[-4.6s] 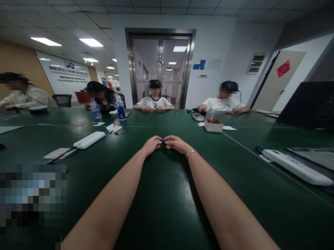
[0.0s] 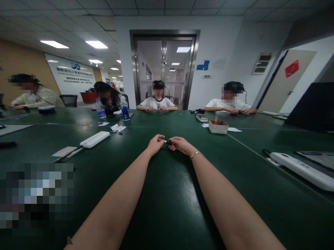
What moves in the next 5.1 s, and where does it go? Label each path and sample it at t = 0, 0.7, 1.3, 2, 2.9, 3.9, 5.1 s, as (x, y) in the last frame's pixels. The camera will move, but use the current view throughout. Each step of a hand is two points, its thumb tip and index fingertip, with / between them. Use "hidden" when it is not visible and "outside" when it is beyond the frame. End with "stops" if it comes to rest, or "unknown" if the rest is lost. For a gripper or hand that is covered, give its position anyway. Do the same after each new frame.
left hand: (164, 141)/(165, 138) (165, 139)/(166, 139) (164, 137)/(167, 141) (164, 138)/(165, 141) (166, 139)/(165, 142) stops
right hand: (170, 140)/(169, 141) (170, 140)/(169, 141) (170, 141)/(168, 140) (169, 144)/(168, 141) (168, 146)/(169, 141) (168, 147)/(168, 142) (165, 145)/(166, 140)

